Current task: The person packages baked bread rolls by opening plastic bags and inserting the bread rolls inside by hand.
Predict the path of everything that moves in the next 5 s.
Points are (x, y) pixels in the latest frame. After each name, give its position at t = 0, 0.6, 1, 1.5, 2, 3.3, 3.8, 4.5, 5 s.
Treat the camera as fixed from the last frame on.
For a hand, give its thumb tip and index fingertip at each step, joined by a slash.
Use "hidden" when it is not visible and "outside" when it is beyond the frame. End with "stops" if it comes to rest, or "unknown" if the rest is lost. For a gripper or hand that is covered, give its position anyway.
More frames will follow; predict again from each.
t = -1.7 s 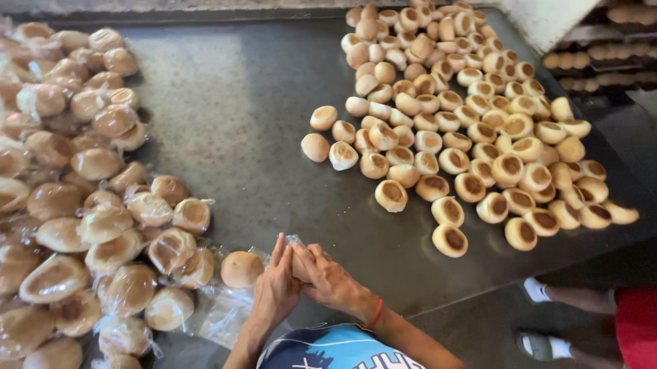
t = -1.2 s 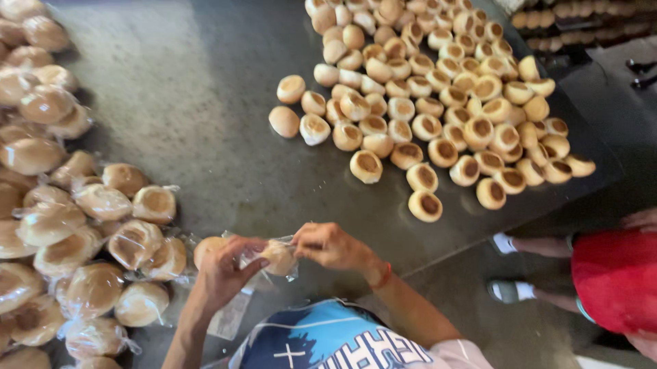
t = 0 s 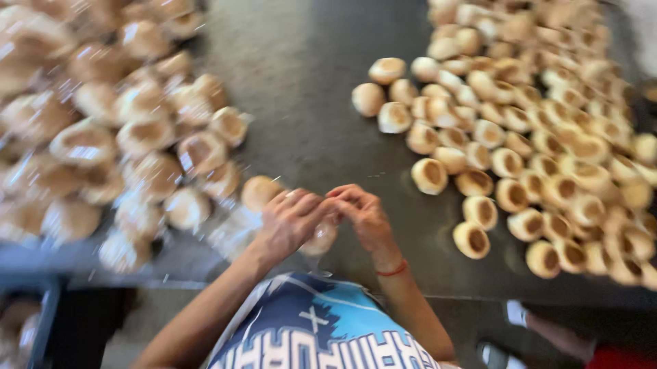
bread roll: (320, 236) (284, 214) (215, 65) hidden hidden hidden hidden hidden hidden
clear plastic bag: (319, 240) (281, 221) (217, 70) hidden hidden hidden hidden hidden hidden
bread roll: (471, 240) (471, 240) (471, 240) (471, 240) (471, 240) (435, 206) (378, 222) (373, 249) (378, 207)
clear plastic bag: hidden hidden hidden (320, 202) (342, 183) (331, 212) (379, 209) (371, 252) (373, 214)
left hand: (323, 221)/(333, 205) (273, 192)/(270, 193) (221, 83)/(199, 67) (306, 183)/(311, 165) (327, 200)/(324, 178) (312, 219)/(312, 195) (359, 224)/(380, 200) (357, 224)/(370, 216) (356, 207)/(356, 201)
right hand: (337, 202)/(333, 205) (305, 205)/(304, 203) (306, 195)/(306, 172) (346, 198)/(342, 200) (346, 201)/(347, 201) (449, 213)/(446, 199) (368, 237)/(393, 206) (389, 253)/(388, 253) (390, 228)/(388, 225)

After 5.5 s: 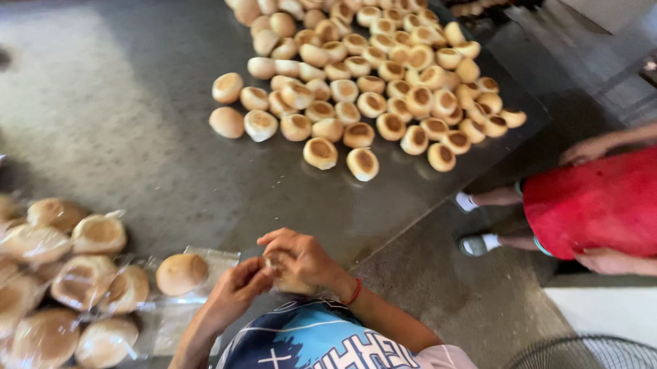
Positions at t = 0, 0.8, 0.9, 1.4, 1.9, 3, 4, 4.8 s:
bread roll: (282, 269) (270, 256) (265, 249) hidden hidden hidden (17, 87) (17, 87)
clear plastic bag: (275, 266) (287, 248) (279, 243) hidden hidden hidden (16, 87) (16, 87)
clear plastic bag: hidden hidden hidden (186, 306) (170, 326) (249, 225) (249, 254) (246, 234)
left hand: (270, 271)/(275, 277) (241, 252)/(242, 248) (220, 233)/(219, 228) (181, 317)/(168, 308) (126, 362)/(115, 362) (232, 214)/(231, 200) (231, 249)/(229, 240) (236, 247)/(225, 224)
right hand: (273, 261)/(270, 258) (251, 261)/(249, 259) (252, 251)/(253, 248) (259, 253)/(254, 246) (212, 286)/(203, 279) (257, 207)/(255, 212) (247, 226)/(249, 222) (247, 232)/(243, 232)

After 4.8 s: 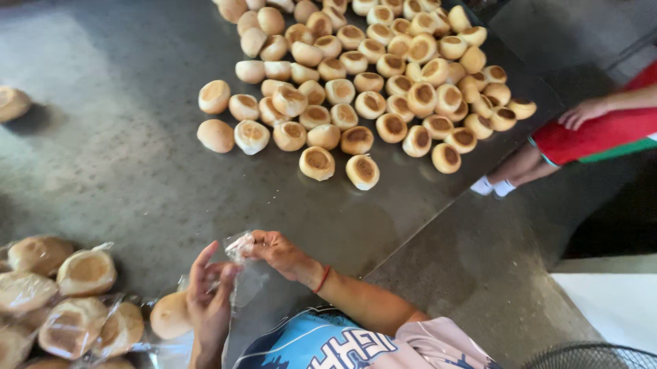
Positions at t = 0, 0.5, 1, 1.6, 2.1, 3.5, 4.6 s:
bread roll: (317, 163) (314, 164) (290, 188) (237, 260) (238, 265) (218, 278) (196, 298)
clear plastic bag: (242, 256) (226, 284) (213, 319) (225, 304) (235, 304) (214, 284) (193, 303)
left hand: (234, 271)/(220, 247) (192, 287)/(191, 275) (198, 310)/(198, 300) (223, 294)/(201, 259) (232, 312)/(211, 268) (198, 298)/(198, 269) (195, 272)/(206, 276)
right hand: (244, 252)/(240, 252) (283, 199)/(283, 165) (285, 187)/(291, 171) (228, 289)/(234, 238) (237, 280)/(241, 239) (239, 278)/(243, 269) (219, 297)/(207, 301)

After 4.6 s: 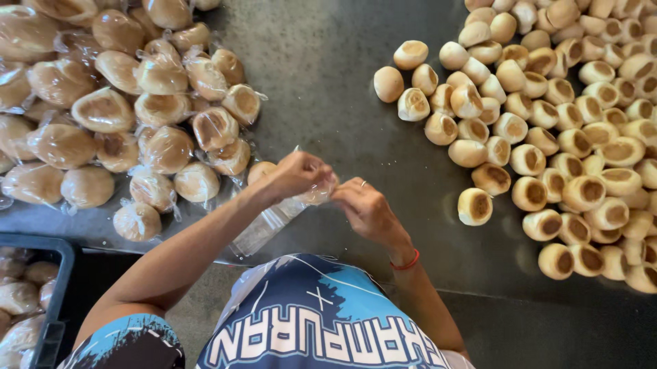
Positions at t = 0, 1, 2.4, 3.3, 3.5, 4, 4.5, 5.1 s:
bread roll: (318, 189) (323, 194) outside stops
clear plastic bag: (318, 190) (325, 198) outside stops
bread roll: (474, 206) (474, 206) (474, 206) (415, 193) (438, 206) (419, 211) (401, 207) (399, 208)
clear plastic bag: hidden hidden (357, 187) (381, 212) (393, 210) (407, 195) (399, 209) (395, 212)
left hand: (329, 170)/(330, 180) (315, 174)/(318, 177) (331, 172)/(337, 167) (378, 205)/(391, 179) (375, 203)/(393, 181) (389, 211)/(413, 191) (377, 199)/(398, 199) (374, 182)/(373, 178)
right hand: (340, 203)/(333, 198) (341, 190)/(341, 190) (412, 178)/(430, 167) (415, 202)/(422, 177) (430, 215)/(451, 188) (395, 219)/(414, 198) (389, 221)/(393, 215) (412, 208)/(412, 208)

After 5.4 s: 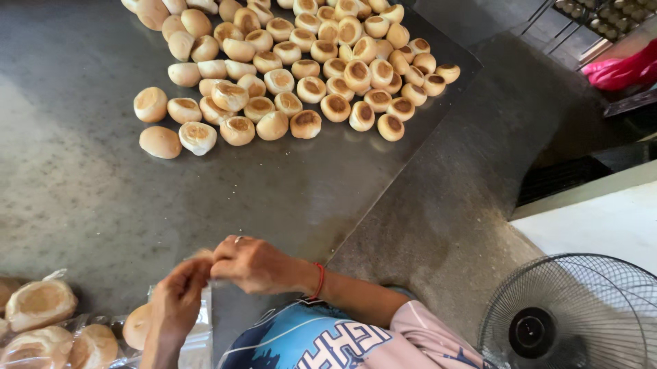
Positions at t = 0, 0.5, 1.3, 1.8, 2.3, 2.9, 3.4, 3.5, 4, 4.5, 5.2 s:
bread roll: (205, 260) (225, 268) hidden hidden outside stops
clear plastic bag: (205, 261) (232, 265) hidden hidden outside stops
bread roll: (197, 137) (197, 137) (197, 137) (197, 137) (197, 137) (197, 137) (197, 137) (197, 137) (197, 137) (185, 144) (221, 263)
clear plastic bag: hidden hidden (140, 368) outside (140, 368) (218, 255) (206, 268) (217, 270) (194, 279) (147, 285) (230, 306)
left hand: (203, 271)/(208, 265) (196, 280)/(194, 275) outside outside outside (192, 244)/(173, 231) (170, 297)/(164, 296) (192, 300)/(180, 300) (166, 261)/(162, 253) (157, 318)/(168, 291) (225, 291)/(210, 271)
right hand: (227, 279)/(219, 277) (216, 267)/(209, 263) (205, 263)/(196, 247) (187, 329)/(179, 327) (159, 366)/(121, 332) (227, 223)/(224, 232) (467, 112)/(483, 119) (421, 146)/(433, 143) (212, 243)/(217, 246) (185, 160)/(174, 133) (241, 264)/(244, 234)

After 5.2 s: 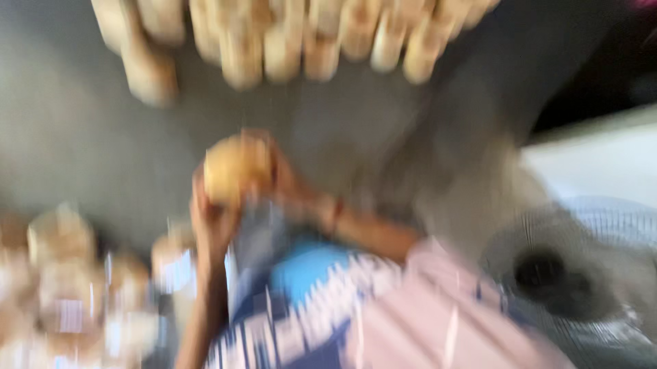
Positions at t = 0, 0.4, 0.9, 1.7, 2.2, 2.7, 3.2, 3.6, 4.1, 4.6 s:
bread roll: (236, 170) (237, 182) (226, 194) (138, 182) (137, 222) (161, 250) (186, 252) (139, 259) (132, 278) outside
clear plastic bag: (246, 215) (243, 217) (226, 208) (134, 195) (134, 235) (160, 258) (184, 257) (135, 261) (129, 280) outside
left hand: (240, 198)/(223, 176) (236, 194)/(219, 157) (230, 209)/(210, 171) (160, 214)/(149, 203) (143, 220)/(137, 208) (149, 210)/(154, 204) (187, 219)/(196, 215) (142, 216)/(140, 211) (122, 244)/(119, 238) (123, 256)/(114, 244)
right hand: (259, 175)/(260, 140) (248, 204)/(218, 159) (233, 207)/(221, 182) (207, 165)/(204, 167) (187, 182)/(190, 182) (181, 180)/(183, 180) (171, 210)/(163, 212) (169, 214)/(153, 206) (171, 215)/(174, 216) (40, 253)/(1, 236)

